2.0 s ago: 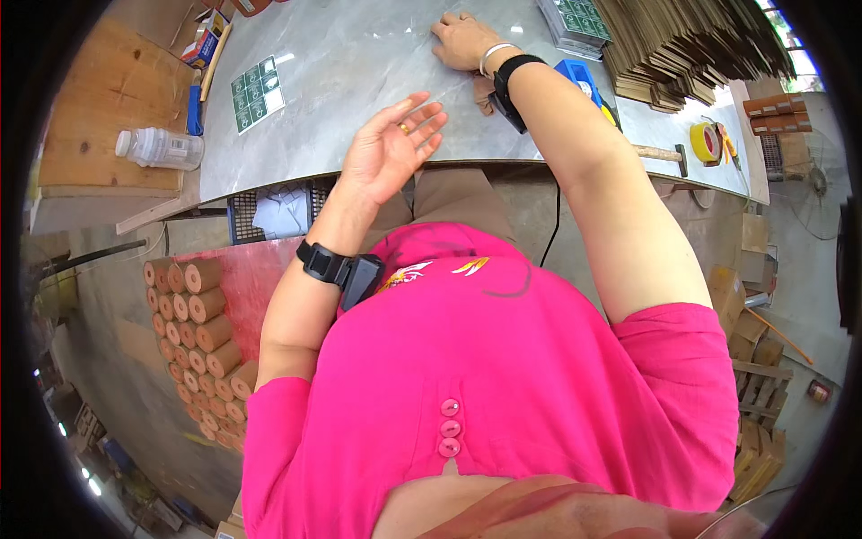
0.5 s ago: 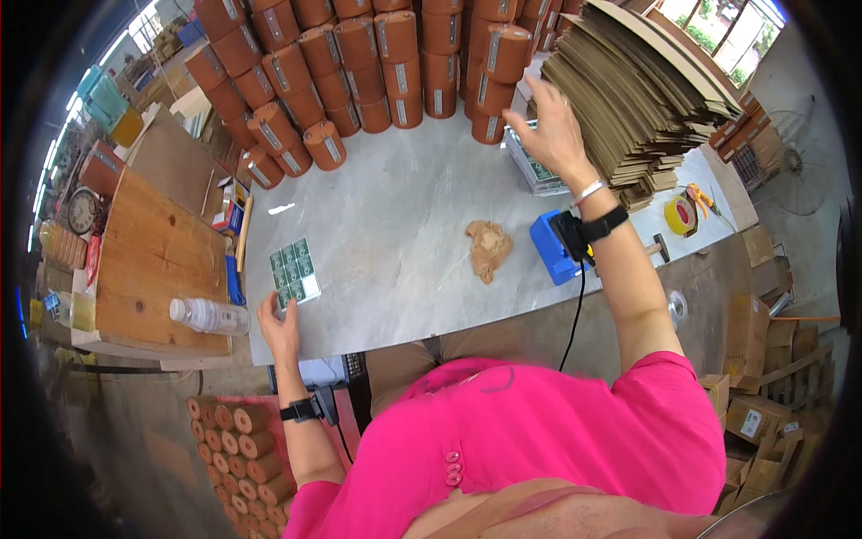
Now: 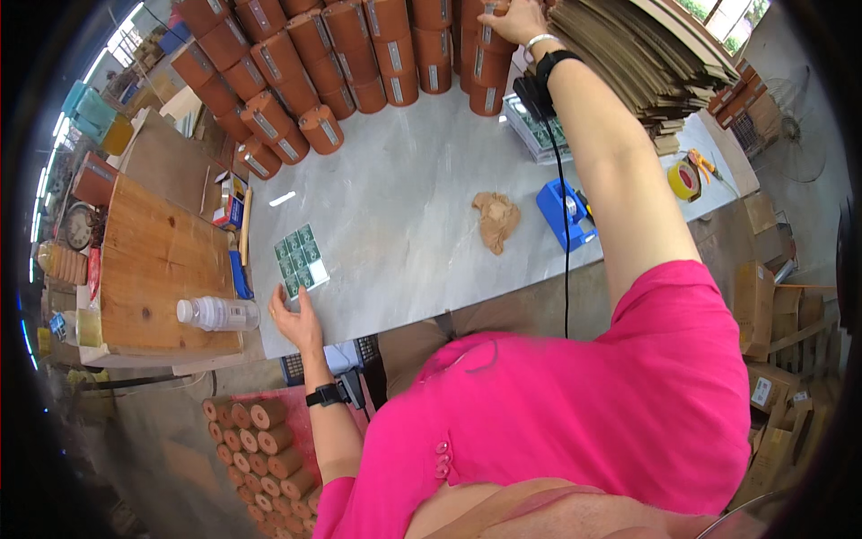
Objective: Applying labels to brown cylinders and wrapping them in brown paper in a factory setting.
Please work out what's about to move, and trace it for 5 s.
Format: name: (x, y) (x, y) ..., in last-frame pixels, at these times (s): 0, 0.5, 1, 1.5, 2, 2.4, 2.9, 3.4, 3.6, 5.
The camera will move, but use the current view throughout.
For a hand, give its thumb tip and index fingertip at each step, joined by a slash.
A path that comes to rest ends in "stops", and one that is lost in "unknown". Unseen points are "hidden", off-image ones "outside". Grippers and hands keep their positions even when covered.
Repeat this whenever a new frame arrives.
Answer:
brown cylinder with metal strips: (498, 26) (427, 256) (424, 263) (419, 278) (416, 276) (422, 265) (405, 245) (396, 239) (391, 236) (399, 254)
crumpled tan rag: (496, 220) (496, 220) (441, 243) (431, 246) (421, 248) (413, 250) (469, 212) (399, 284) (410, 252) (412, 200)
left hand: (301, 290)/(279, 285) (446, 282)/(407, 232) (452, 282)/(410, 242) (448, 281)/(409, 244) (449, 281)/(411, 246) (450, 279)/(409, 245) (363, 232)/(399, 217) (351, 237)/(398, 214) (348, 230)/(395, 211) (357, 242)/(408, 223)
right hand: (479, 18)/outside (421, 285)/(426, 215) (451, 254)/(443, 247) (407, 266)/(403, 268) (405, 267)/(400, 266) (428, 257)/(417, 250) (463, 215)/(455, 200) (436, 290)/(414, 292) (434, 262)/(408, 255) (404, 204)/(402, 179)

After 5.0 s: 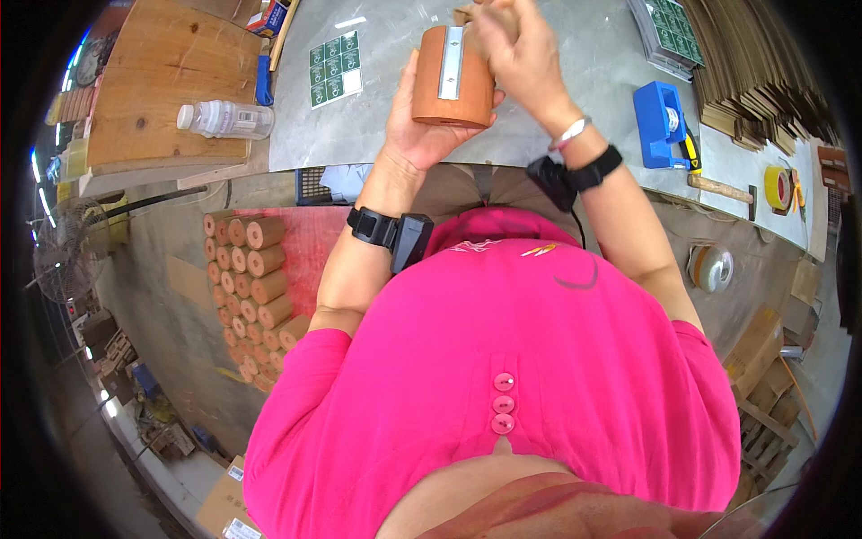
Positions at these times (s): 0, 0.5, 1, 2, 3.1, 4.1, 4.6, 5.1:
brown cylinder with metal strips: (453, 77) (442, 77) (456, 88) (455, 69) (481, 76) stops
crumpled tan rag: (490, 19) (555, 100) (498, 41) (562, 75) (578, 68) stops
sheet of green labels: (335, 69) (335, 69) (335, 69) (335, 69) (372, 65) (415, 23) (391, 41) (396, 42)
small green label: hidden hidden hidden hidden hidden (429, 48) (409, 54) (409, 53)
left hand: (404, 52)/(476, 49) (388, 59)/(456, 54) (410, 60)/(474, 59) (424, 52)/(448, 39) (360, 72)/(348, 80) (411, 53)/(414, 45) (414, 63)/(409, 49) (417, 65)/(411, 50)
right hand: (478, 22)/outside (551, 113)/(552, 90) (481, 46)/(480, 23) (542, 91)/(556, 54) (508, 98)/(541, 25) (459, 26)/outside (438, 74)/(439, 60) (447, 69)/(442, 61)

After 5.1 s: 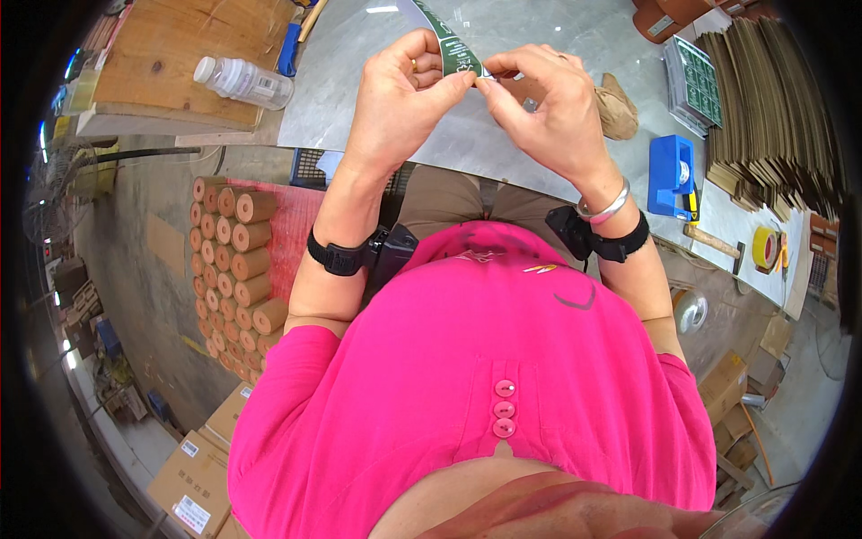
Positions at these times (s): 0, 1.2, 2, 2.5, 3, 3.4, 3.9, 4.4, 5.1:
brown cylinder with metal strips: (524, 97) (524, 97) (524, 97) (524, 97) (520, 88) (530, 102) (532, 101) (538, 100) (481, 97)
sheet of green labels: (447, 43) (390, 48) stops
small green label: (463, 59) (456, 74) (504, 87) (601, 101) (566, 110) (549, 103) (551, 100) (540, 98) (465, 81)
left hand: (469, 73)/(465, 57) (454, 61)/(455, 74) (500, 87)/(504, 79) (522, 134)/(486, 53) (518, 76)/(528, 64) (521, 73)/(539, 71) (524, 74)/(540, 70) (533, 86)/(540, 70) (450, 79)/(490, 82)
right hand: (497, 84)/(494, 75) (474, 97)/(482, 81) (514, 85)/(519, 90) (606, 106)/(606, 113) (575, 111)/(573, 120) (558, 99)/(556, 110) (557, 98)/(559, 112) (562, 88)/(591, 81) unknown

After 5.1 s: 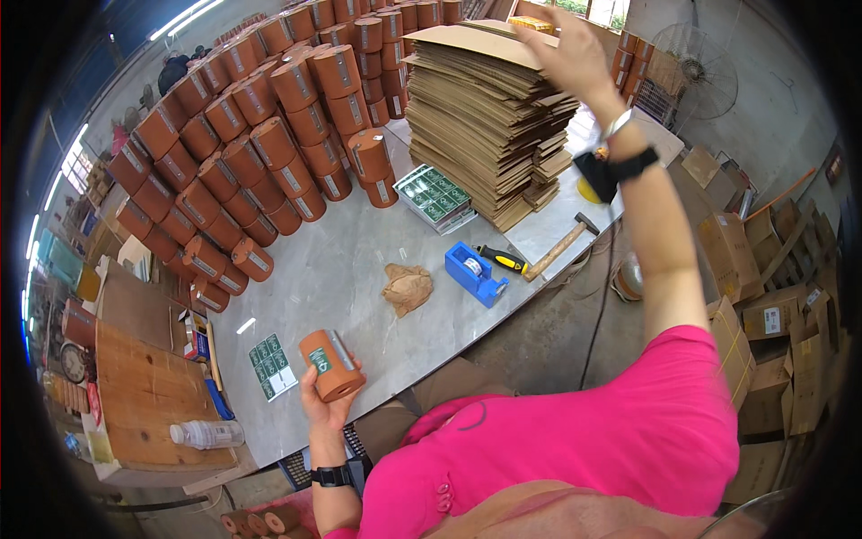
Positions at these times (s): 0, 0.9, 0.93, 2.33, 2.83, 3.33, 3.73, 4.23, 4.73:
brown cylinder with metal strips: (331, 365) (313, 380) (311, 379) (355, 334) (360, 333) (358, 340) (349, 336) (351, 337) (360, 345)
small green label: (319, 361) (312, 377) (309, 377) hidden hidden hidden hidden hidden hidden
brown paper strip: (478, 40) outside outside (369, 356) (372, 359) (367, 357) (364, 345) stops
left hand: (309, 369)/(334, 347) (301, 386)/(313, 358) (300, 386)/(311, 357) (367, 354)/(338, 316) (371, 352)/(344, 316) (359, 333)/(347, 317) (344, 329)/(344, 314) (354, 339)/(342, 327) (344, 336)/(347, 330)
right hand: (524, 35)/(534, 26) (539, 14)/(573, 15) (528, 14)/(563, 10) (423, 371)/(395, 360) (422, 371)/(395, 360) (391, 348)/(388, 343) (362, 331)/(364, 320) (350, 326)/(351, 310) (351, 323)/(351, 313)

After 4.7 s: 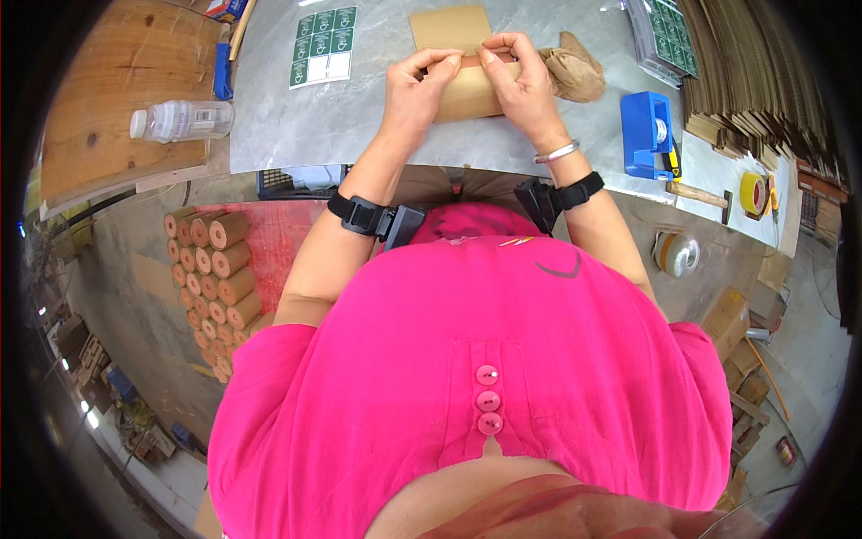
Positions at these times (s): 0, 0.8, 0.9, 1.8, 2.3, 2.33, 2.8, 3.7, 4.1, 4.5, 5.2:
brown cylinder with metal strips: (470, 84) (448, 38) (449, 29) (482, 116) (485, 107) (486, 105) (507, 137) (647, 151) (690, 140) stops
brown paper strip: (467, 84) (440, 37) (448, 35) (482, 114) (484, 111) (485, 108) (491, 126) (638, 145) (684, 135) stops
piece of clear tape: hidden hidden hidden hidden hidden hidden hidden hidden (648, 140) (652, 166) (653, 168)
left hand: (456, 59)/(463, 55) (389, 39)/(392, 39) (392, 51)/(395, 51) (500, 107)/(481, 67) (494, 130)/(453, 65) (492, 128)/(453, 64) (484, 135)/(482, 78) (592, 127)/(580, 83) (662, 123)/(650, 93) (646, 123)/(641, 87) (656, 136)/(651, 90)
right hand: (481, 52)/(487, 41) (430, 73)/(442, 24) (420, 55)/(440, 24) (493, 52)/(482, 60) (456, 132)/(482, 63) (457, 132)/(484, 62) (516, 117)/(499, 89) (610, 149)/(638, 126) (650, 142)/(637, 148) (664, 164)/(653, 171) (658, 173)/(654, 178)

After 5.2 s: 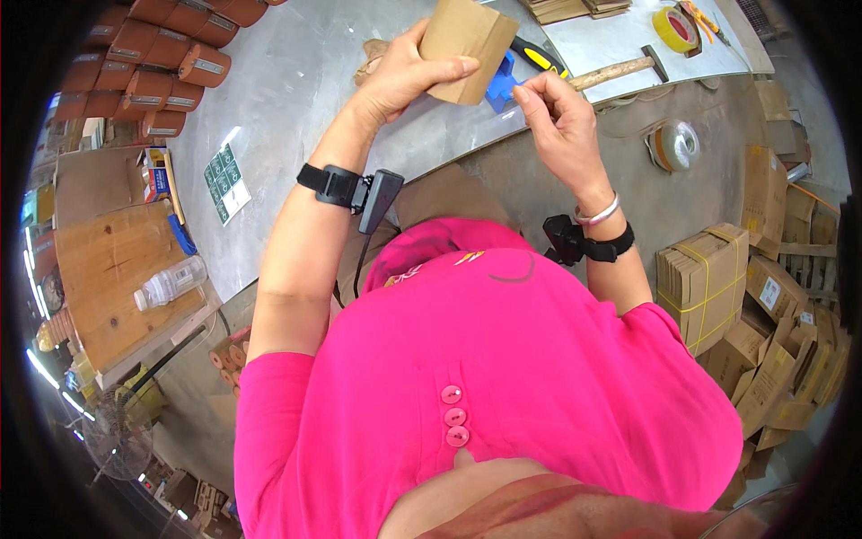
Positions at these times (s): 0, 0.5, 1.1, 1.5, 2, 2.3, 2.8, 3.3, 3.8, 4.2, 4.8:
brown cylinder with metal strips: (467, 51) (442, 63) (364, 139) (269, 261) (301, 394) (318, 394) (319, 388) (311, 406) hidden hidden hidden
crumpled tan rag: (373, 58) (373, 58) (373, 58) (373, 58) (373, 58) (373, 58) (373, 58) (373, 58) (373, 58) (382, 82) (368, 77)
brown paper strip: (467, 51) (444, 59) (371, 139) (285, 255) (298, 394) (320, 393) (323, 386) (314, 402) hidden hidden hidden
piece of clear tape: (509, 94) (458, 77) (406, 129) hidden hidden hidden hidden hidden hidden hidden hidden
brown cylinder with metal strips: (148, 90) (148, 90) (148, 90) (148, 90) (148, 90) (148, 90) (148, 90) (148, 90) (148, 90) (151, 94) (304, 180)
left hand: (475, 66)/(461, 27) (468, 89)/(438, 35) (384, 135)/(400, 63) (309, 227)/(319, 137) (296, 379)/(296, 351) (316, 395)/(310, 380) (333, 392)/(325, 379) (288, 369)/(291, 357) (146, 140)/(154, 145) (163, 77)/(141, 105) (340, 194)/(286, 159)
right hand: (516, 95)/(520, 102) (459, 71)/(477, 80) (395, 140)/(424, 54) (342, 208)/(323, 116) (327, 219)/(302, 197) (333, 223)/(309, 203) (331, 204)/(311, 182) (419, 105)/(414, 76) (407, 100)/(398, 81) (398, 109)/(377, 75) (355, 85)/(355, 72)

